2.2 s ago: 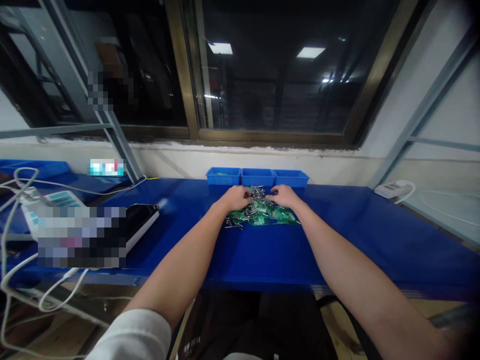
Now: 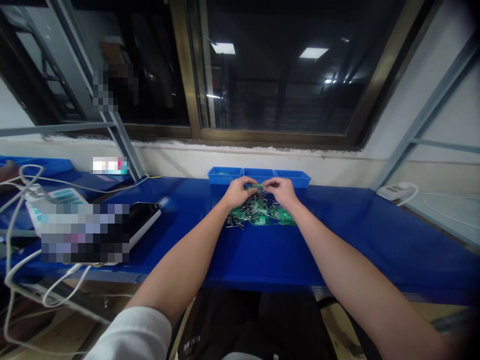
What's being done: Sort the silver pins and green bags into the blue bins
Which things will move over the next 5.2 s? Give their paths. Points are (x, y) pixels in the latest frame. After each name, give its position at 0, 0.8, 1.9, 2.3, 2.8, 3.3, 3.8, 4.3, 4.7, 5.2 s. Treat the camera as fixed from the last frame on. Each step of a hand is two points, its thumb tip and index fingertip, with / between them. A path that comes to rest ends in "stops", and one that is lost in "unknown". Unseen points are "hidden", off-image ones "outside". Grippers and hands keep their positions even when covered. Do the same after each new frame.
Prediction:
green plastic bag: (257, 187) (239, 197) hidden hidden hidden hidden hidden hidden hidden hidden
green plastic bag: hidden hidden (236, 202) (236, 202) (237, 201) (253, 187) (260, 186) (260, 186) (241, 195) (228, 173)
left hand: (257, 189)/(257, 185) (241, 180)/(240, 190) (230, 181)/(230, 175) (233, 200)/(228, 197) (236, 201)/(232, 198) (252, 185)/(250, 184) (251, 190)/(256, 191) (257, 186)/(255, 177) (244, 182)/(243, 191) (235, 179)/(230, 170)
right hand: (263, 187)/(264, 186) (264, 190)/(264, 189) (268, 194)/(267, 195) (262, 198)/(263, 198) (262, 199)/(263, 199) (260, 192)/(261, 186) (263, 189)/(261, 180) (262, 186)/(267, 192) (265, 184)/(266, 193) (263, 188)/(265, 195)

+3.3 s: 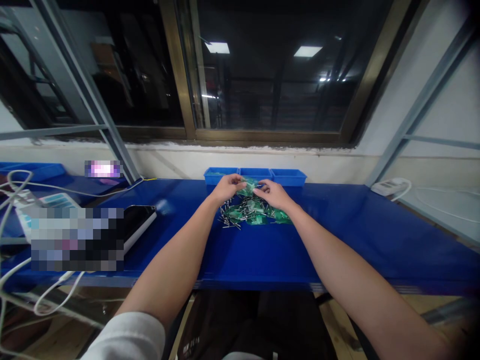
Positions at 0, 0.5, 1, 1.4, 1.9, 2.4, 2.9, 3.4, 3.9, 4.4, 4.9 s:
green plastic bag: (248, 187) (255, 186) (255, 186) (237, 195) (223, 174) stops
green plastic bag: (235, 214) (235, 214) (235, 214) (235, 214) (235, 214) (235, 214) (235, 214) (235, 214) (236, 213) (245, 191) (257, 187)
left hand: (248, 185)/(246, 184) (247, 190)/(252, 190) (252, 185)/(250, 177) (239, 182)/(239, 191) (230, 179)/(226, 171) (238, 194)/(240, 190) (233, 211)/(235, 210) (235, 210)/(227, 209) (236, 206)/(227, 206) (241, 181)/(239, 183) (247, 181)/(249, 174)
right hand: (256, 191)/(257, 185) (259, 188)/(257, 180) (258, 186)/(263, 192) (260, 183)/(262, 192) (259, 187)/(261, 194) (260, 195)/(260, 196) (258, 198)/(259, 199) (258, 198)/(259, 200) (258, 199)/(259, 200) (256, 193)/(258, 189) (268, 185)/(261, 181)

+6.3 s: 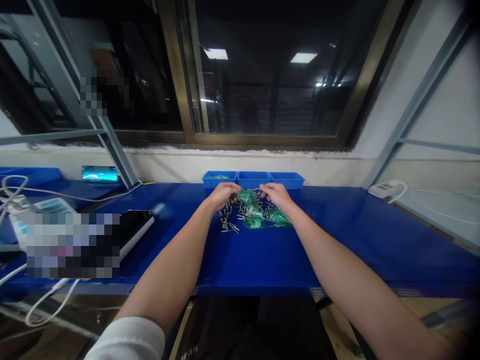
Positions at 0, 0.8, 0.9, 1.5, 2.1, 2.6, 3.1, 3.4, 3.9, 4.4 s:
green plastic bag: (246, 197) (223, 177) stops
green plastic bag: hidden hidden hidden (245, 194) (245, 196) (243, 195) (254, 190) (256, 190) (256, 189) (245, 205)
left hand: (240, 193)/(242, 190) (218, 172)/(217, 171) (221, 175)/(220, 174) (239, 196)/(244, 192) (244, 200)/(246, 199) (240, 195)/(243, 199) (248, 183)/(248, 183) (252, 182)/(246, 179) (251, 189)/(252, 189) (245, 196)/(246, 197)
right hand: (260, 186)/(260, 191) (261, 189)/(261, 195) (263, 190)/(262, 195) (255, 207)/(255, 199) (254, 208)/(255, 202) (255, 204)/(255, 199) (255, 193)/(257, 195) (258, 189)/(261, 186) (257, 192)/(257, 189) (260, 190)/(260, 193)

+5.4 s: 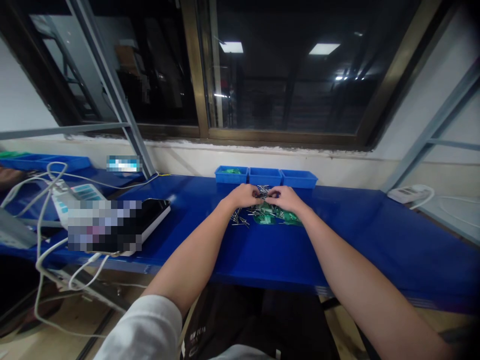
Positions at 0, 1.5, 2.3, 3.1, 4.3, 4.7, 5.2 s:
green plastic bag: (265, 206) (265, 191) (263, 186) (251, 190) (234, 171) stops
left hand: (262, 202)/(259, 198) (268, 196)/(264, 192) (262, 187)/(262, 183) (248, 183)/(250, 184) (256, 201)/(258, 201) (265, 194)/(266, 195) (264, 190)/(264, 187)
right hand: (267, 200)/(267, 196) (268, 187)/(268, 189) (268, 189)/(272, 187) (269, 190)/(270, 191) (269, 199)/(268, 199) (271, 193)/(268, 195) (272, 187)/(269, 188)

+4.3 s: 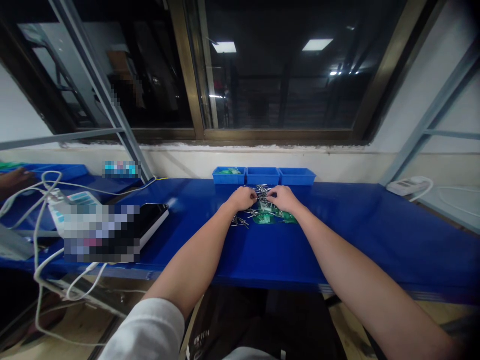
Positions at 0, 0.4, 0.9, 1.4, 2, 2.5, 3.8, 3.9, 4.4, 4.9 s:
silver pin: hidden (266, 190) (267, 187) (281, 188) hidden hidden hidden hidden hidden hidden
left hand: (255, 200)/(257, 201) (263, 193)/(265, 195) (263, 189)/(262, 186) (255, 189)/(255, 188) (257, 191)/(258, 190) (260, 197)/(259, 192) (261, 191)/(262, 192) (263, 192)/(264, 193) (253, 181)/(255, 184) (255, 192)/(257, 190)
right hand: (268, 198)/(268, 198) (270, 192)/(267, 194) (270, 186)/(268, 187) (283, 183)/(281, 186) (273, 187)/(274, 169) (266, 198)/(268, 196) (264, 191)/(264, 188) (265, 189)/(265, 190) (274, 173)/(270, 169) (283, 171)/(273, 179)

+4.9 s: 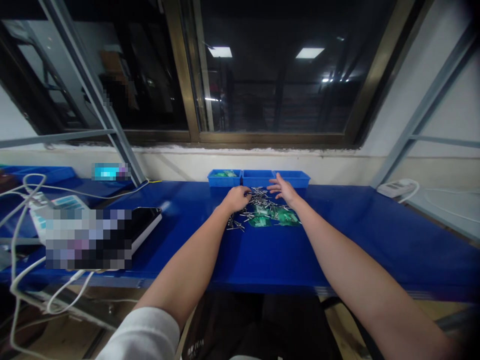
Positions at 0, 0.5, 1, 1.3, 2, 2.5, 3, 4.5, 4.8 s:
right hand: (278, 174)/(268, 181) (262, 200)/(259, 199) (261, 197)/(259, 197) (259, 198)/(258, 197) (266, 187)/(268, 192) (281, 181)/(287, 173) (263, 198)/(264, 191) (259, 193)/(260, 192) (261, 192)/(261, 193)

